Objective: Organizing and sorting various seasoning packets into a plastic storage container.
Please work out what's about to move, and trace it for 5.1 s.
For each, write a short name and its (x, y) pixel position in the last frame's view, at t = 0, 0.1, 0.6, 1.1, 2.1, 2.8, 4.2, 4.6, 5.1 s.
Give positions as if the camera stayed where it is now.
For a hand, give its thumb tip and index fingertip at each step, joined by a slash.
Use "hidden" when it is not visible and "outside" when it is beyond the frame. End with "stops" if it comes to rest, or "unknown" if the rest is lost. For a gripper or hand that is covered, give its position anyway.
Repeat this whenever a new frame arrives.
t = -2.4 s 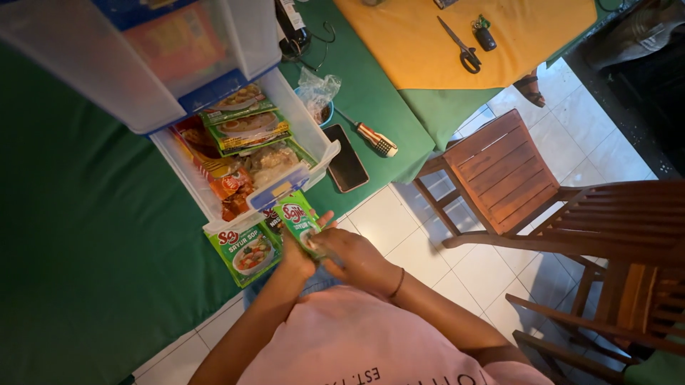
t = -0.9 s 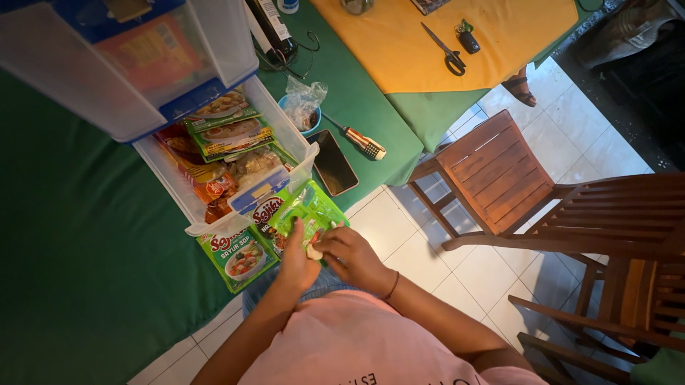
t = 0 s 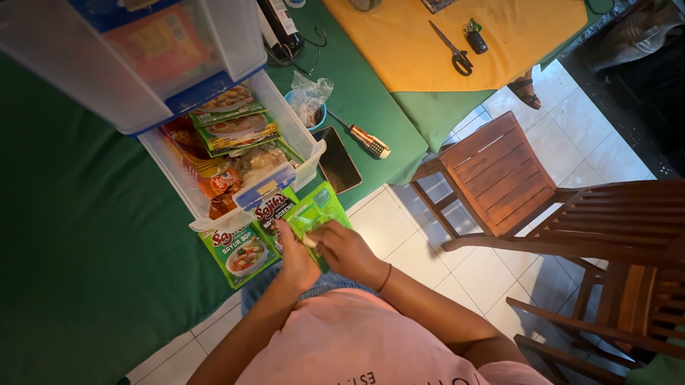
green Sajiku Sayur Sop packet: (318, 222) (318, 226) (318, 229) (313, 236) (313, 215) (225, 247) (216, 255) stops
small white tissue wad: (309, 241) (321, 220) (321, 201) (314, 215) (349, 208) (266, 236) hidden hidden (399, 162)
left hand: (277, 219)/(317, 209) (277, 219)/(319, 206) (284, 217)/(321, 203) (284, 222)/(319, 212) (294, 234)/(299, 220) (224, 267)/(207, 254) (298, 262)/(289, 233) (292, 262)/(284, 229) (281, 235)/(274, 207)
right hand: (322, 244)/(312, 233) (328, 230)/(319, 219) (330, 213)/(318, 200) (322, 227)/(311, 214) (343, 210)/(340, 208) (260, 238)/(263, 235) (251, 153)/(206, 112) (239, 131)/(209, 125) (401, 130)/(398, 117)

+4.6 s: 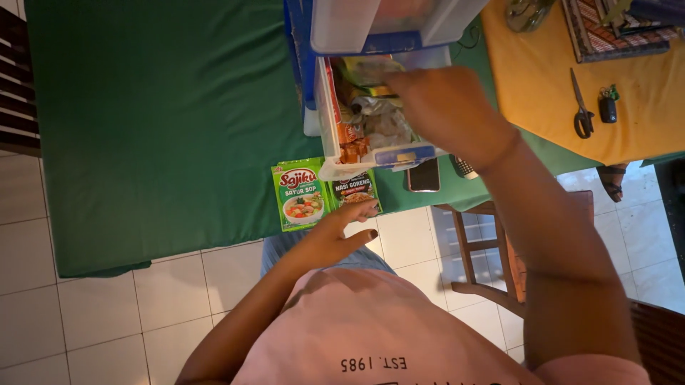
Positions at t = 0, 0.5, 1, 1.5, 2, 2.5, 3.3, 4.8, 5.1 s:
clear plastic drawer with blue handle: (383, 113) (383, 113) (396, 97) (395, 97) (396, 95) stops
yellow Racik seasoning packet: hidden hidden hidden (403, 163) (418, 160) (419, 151) stops
green and yellow Sajiku Soto Ayam packet: hidden hidden hidden hidden hidden hidden (399, 175) (371, 211) (365, 190)
black smartphone: (423, 173) (423, 173) (423, 173) (423, 173) (449, 155) stops
left hand: (374, 237)/(376, 203) (372, 206)/(376, 178) (367, 165)/(368, 135) (361, 163)/(365, 132) (361, 160)/(363, 129) (360, 161)/(364, 131) (378, 196)/(380, 178) (359, 191)/(378, 190) (341, 177)/(369, 180)
right hand: (411, 96)/(385, 75) (559, 174)/(564, 160) (443, 206)/(446, 204) (407, 202)/(404, 180) (421, 198)/(424, 177) (395, 201)/(412, 177) (430, 198)/(420, 201) (370, 212)/(387, 171) (352, 252)/(357, 206)

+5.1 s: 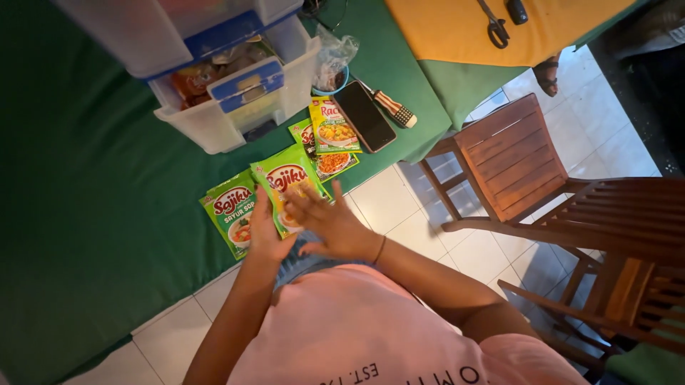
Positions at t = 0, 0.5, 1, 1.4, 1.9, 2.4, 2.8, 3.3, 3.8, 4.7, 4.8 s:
small white tissue wad: hidden hidden hidden hidden hidden hidden hidden hidden (331, 181) (318, 193) (325, 180)
green and yellow Sajiku Soto Ayam packet: (289, 188) (287, 185) (292, 192) (288, 198) (294, 202) (299, 196) (305, 178) (298, 182) (286, 175) (315, 169) (308, 175)
left hand: (259, 185)/(292, 176) (261, 184)/(292, 175) (273, 197)/(296, 180) (275, 194)/(291, 182) (283, 202)/(295, 197) (285, 197)/(288, 191) (292, 191)/(287, 174) (284, 199)/(279, 178) (281, 201)/(276, 170) (293, 171)/(310, 164) (284, 175)/(306, 165)
right hand: (300, 253)/(287, 207) (295, 261)/(281, 204) (285, 257)/(278, 195) (298, 210)/(300, 164) (306, 201)/(297, 190) (313, 201)/(306, 195) (321, 182)/(317, 178) (318, 180)/(316, 180) (315, 182)/(314, 184) (321, 203)/(301, 178) (340, 191)/(318, 163)

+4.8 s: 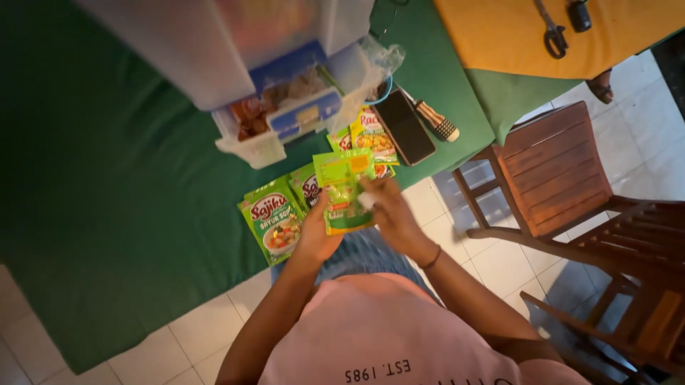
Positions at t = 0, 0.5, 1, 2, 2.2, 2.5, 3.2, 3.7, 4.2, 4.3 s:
small white tissue wad: (366, 200) (343, 215) (339, 219) (342, 224) (362, 193) (345, 219) (351, 189) (347, 201) hidden hidden
green and yellow Sajiku Soto Ayam packet: (346, 190) (332, 206) (333, 210) (332, 206) (343, 215) (340, 211) (353, 221) (349, 216) (336, 196) (340, 193)
left hand: (323, 191)/(344, 180) (309, 204)/(337, 192) (306, 206)/(332, 196) (307, 203)/(333, 191) (318, 208)/(345, 196) (314, 205)/(340, 193) (323, 205)/(351, 196) (329, 205)/(346, 196) (312, 190)/(332, 179) (315, 183)/(343, 176)
right hand: (380, 210)/(361, 184) (355, 223)/(344, 221) (352, 227)/(337, 224) (346, 233)/(341, 227) (364, 198)/(361, 188) (354, 229)/(346, 221) (363, 199)/(353, 189) (357, 209)/(349, 200) (345, 257)/(343, 220) (351, 250)/(349, 217)

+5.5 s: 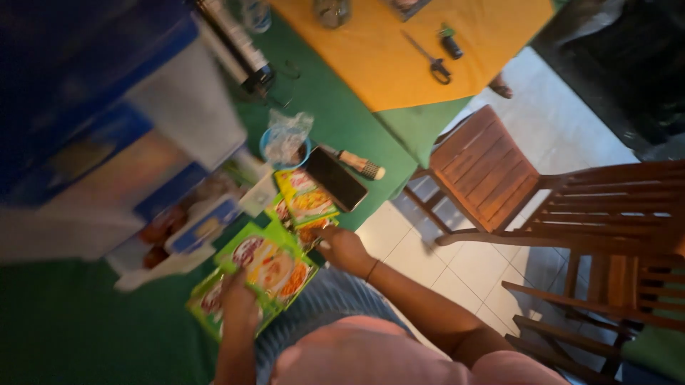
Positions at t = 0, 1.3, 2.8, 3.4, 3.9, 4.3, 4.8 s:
small white tissue wad: (323, 244) (326, 235) (283, 271) (298, 258) (310, 248) (316, 239) (303, 261)
green and yellow Sajiku Soto Ayam packet: (260, 262) (273, 265) (250, 275) stops
green and black Sajiku Nasi Goreng packet: (303, 226) (288, 215) (310, 294) (309, 265) (310, 266) (295, 261) (286, 273)
left hand: (244, 268)/(246, 257) (316, 307)/(293, 277) (278, 281)/(304, 264) (283, 257)/(309, 247) (289, 252)/(314, 248) (272, 253)/(296, 246) (259, 261)/(286, 252)
right hand: (321, 248)/(313, 233) (316, 232)/(316, 230) (296, 275)/(284, 266) (307, 273)/(302, 270) (319, 255)/(312, 250) (319, 251)/(318, 249) (307, 263)/(301, 256)

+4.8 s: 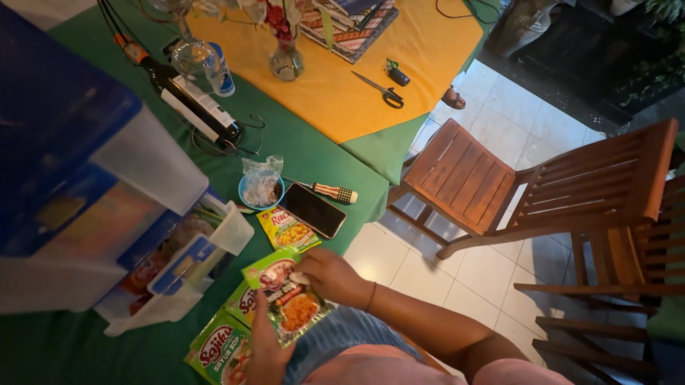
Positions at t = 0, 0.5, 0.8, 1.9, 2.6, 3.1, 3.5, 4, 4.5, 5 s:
small white tissue wad: (299, 278) (283, 312) (298, 274) hidden (290, 271) (293, 271) (292, 288) (284, 286) (287, 280) (290, 273)
green and black Sajiku Nasi Goreng packet: (287, 295) (285, 288) (284, 286) (294, 284) (292, 285) (286, 286) (288, 278) (297, 277) (302, 288) (300, 288)
left hand: (259, 290)/(284, 277) (263, 290)/(285, 277) (266, 287)/(287, 269) (281, 292)/(285, 274) (266, 296)/(288, 273) (260, 291)/(281, 269) (262, 280)/(285, 261) (268, 279)/(292, 267) (272, 289)/(295, 272) (268, 288)/(291, 270)
right hand: (302, 279)/(295, 274) (291, 320)/(287, 311) (305, 284)/(300, 275) (317, 277)/(310, 272) (300, 277)/(291, 270) (303, 282)/(293, 276) (302, 296)/(294, 292) (296, 299)/(286, 290) (297, 292)/(291, 284) (298, 285)/(291, 276)

